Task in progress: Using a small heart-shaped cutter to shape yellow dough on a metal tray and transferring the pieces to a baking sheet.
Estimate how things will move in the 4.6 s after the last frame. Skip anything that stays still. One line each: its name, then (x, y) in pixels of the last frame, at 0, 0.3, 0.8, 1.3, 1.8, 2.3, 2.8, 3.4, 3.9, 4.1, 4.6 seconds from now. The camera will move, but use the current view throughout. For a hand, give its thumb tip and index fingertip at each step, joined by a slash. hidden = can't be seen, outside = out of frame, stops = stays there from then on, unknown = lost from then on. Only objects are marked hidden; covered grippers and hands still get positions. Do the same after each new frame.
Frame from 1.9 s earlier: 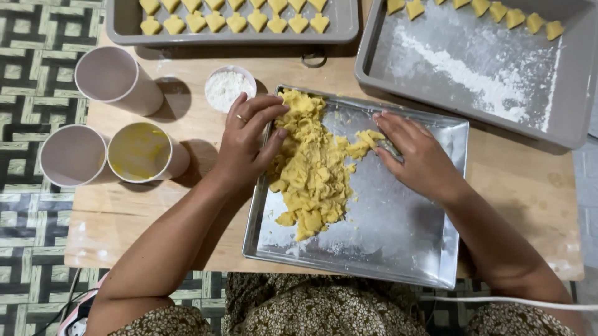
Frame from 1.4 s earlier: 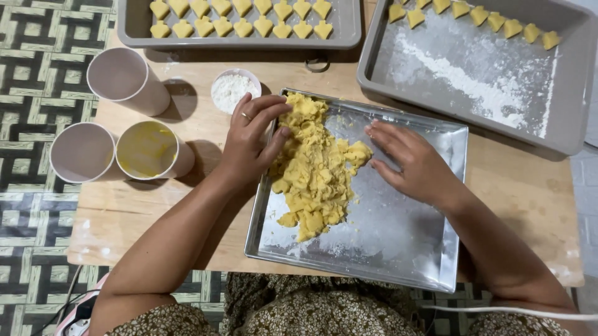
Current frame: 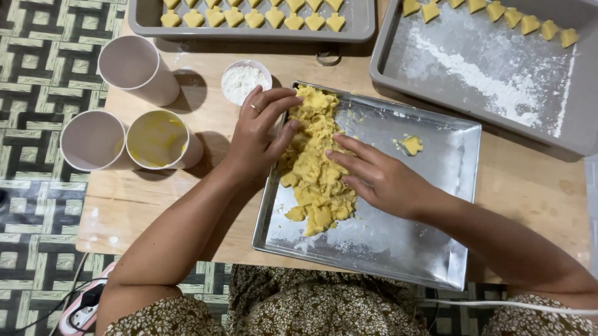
left hand: (296, 119)/(301, 100) (297, 122)/(302, 100) (300, 123)/(306, 102) (302, 129)/(309, 109) (302, 126)/(306, 108) (302, 130)/(309, 110) (309, 133)/(315, 115) (306, 131)/(311, 112) stops
right hand: (347, 178)/(327, 155) (345, 181)/(325, 165) (346, 181)/(322, 164) (376, 191)/(343, 170) (432, 145)/(423, 117) (403, 156)/(402, 137) (408, 166)/(409, 128) (403, 186)/(405, 144) (409, 189)/(415, 143) (411, 190)/(417, 143) (408, 166)/(408, 137)

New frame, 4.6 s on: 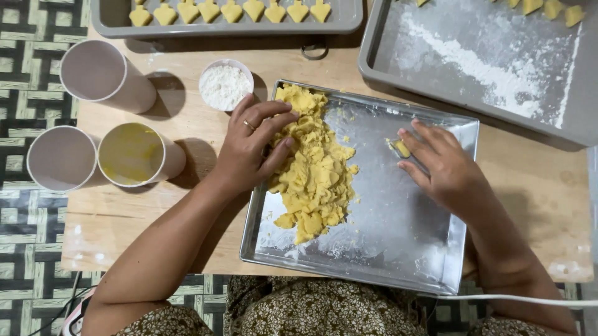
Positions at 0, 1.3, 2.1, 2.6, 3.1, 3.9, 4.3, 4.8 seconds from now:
small metal cookie cutter: (399, 147) (380, 168) (385, 161) (374, 168) (374, 174) (369, 183) stops
heart-shaped yellow dough piece: (402, 147) hidden (384, 156) (375, 171) (373, 173) (368, 181) (369, 182) hidden
left hand: (291, 137)/(295, 117) (295, 138)/(301, 119) (379, 187)/(384, 140) (370, 171)/(370, 153) (370, 186)/(389, 154) (367, 195)/(391, 160) (374, 199)/(389, 162) (377, 195)/(392, 160)
right hand: (402, 167)/(401, 136) (384, 178)/(378, 163) (398, 163)/(389, 140) (391, 177)/(373, 154) (375, 178)/(363, 164) (370, 187)/(360, 165) stops

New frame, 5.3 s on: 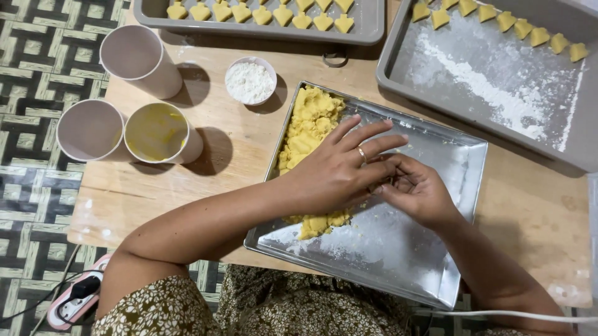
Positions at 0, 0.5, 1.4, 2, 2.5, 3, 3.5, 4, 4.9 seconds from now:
small metal cookie cutter: (377, 187) (378, 187) (379, 188) (381, 189) (338, 169) (327, 166) stops
heart-shaped yellow dough piece: hidden hidden hidden (383, 188) (480, 124) (498, 37) (462, 24) (457, 24) (457, 25)
left hand: (382, 198)/(402, 167) (382, 197)/(396, 174) (378, 200)/(401, 169) (371, 198)/(404, 171) (329, 183)/(349, 162) (329, 176)/(344, 146) (295, 135)/(302, 113) stops
right hand: (376, 187)/(373, 170) (375, 186)/(369, 168) (381, 200)/(369, 168) (400, 173)/(376, 157) (486, 128)/(491, 107) (495, 34)/(499, 26) (467, 20)/(475, 15) (464, 21)/(469, 14) (470, 23)/(474, 18)

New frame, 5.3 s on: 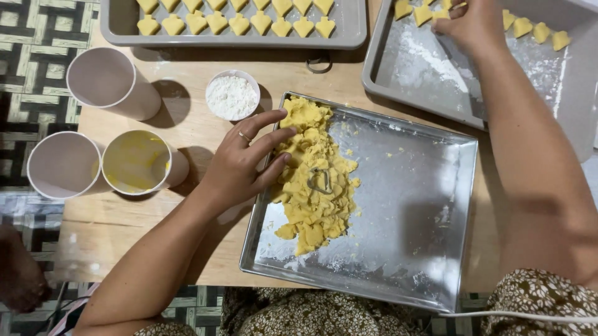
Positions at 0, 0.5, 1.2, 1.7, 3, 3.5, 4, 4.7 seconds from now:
heart-shaped yellow dough piece: (440, 16) (441, 17) (442, 17) hidden hidden hidden hidden (440, 32)
left hand: (287, 154)/(293, 133) (288, 154)/(294, 134) (290, 156)/(295, 133) (281, 147)/(289, 127) stops
right hand: (433, 26)/(451, 10) (432, 21)/(453, 2) (436, 22)/(452, 17) (410, 64)/(411, 38) (358, 202)/(333, 176) (349, 201)/(327, 184) (344, 196)/(335, 183) (350, 196)/(346, 185)

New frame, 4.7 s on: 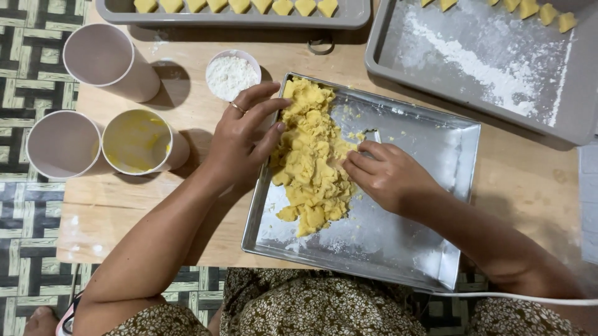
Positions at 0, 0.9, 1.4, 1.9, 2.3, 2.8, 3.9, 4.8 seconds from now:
small lump of yellow dough: hidden (359, 171) (361, 173) (344, 160) (347, 174) (369, 177) (400, 166) (375, 172)
right hand: (352, 179)/(348, 168) (367, 178)/(368, 170) (367, 188)/(358, 174) (344, 200)/(334, 166) (346, 195)/(344, 178) (371, 186)/(373, 183) (420, 179)/(416, 148) (375, 180)/(368, 165)

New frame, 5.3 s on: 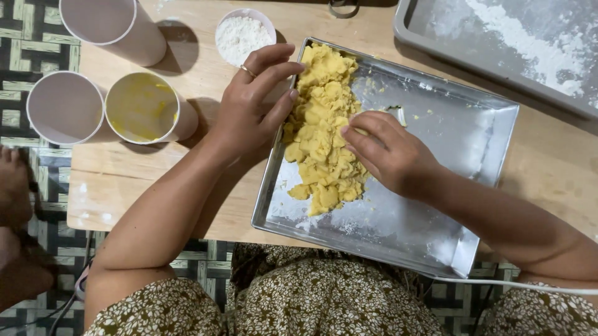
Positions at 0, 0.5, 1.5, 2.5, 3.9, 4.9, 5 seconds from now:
small lump of yellow dough: (353, 133) (412, 141) (446, 135) (447, 131) (447, 131) (427, 138) (425, 139)
right hand: (348, 144)/(346, 128) (420, 149)/(408, 126) (472, 149)/(443, 134) (377, 158)/(375, 150) (445, 145)/(468, 109) (423, 150)/(424, 135) (428, 146)/(425, 134)

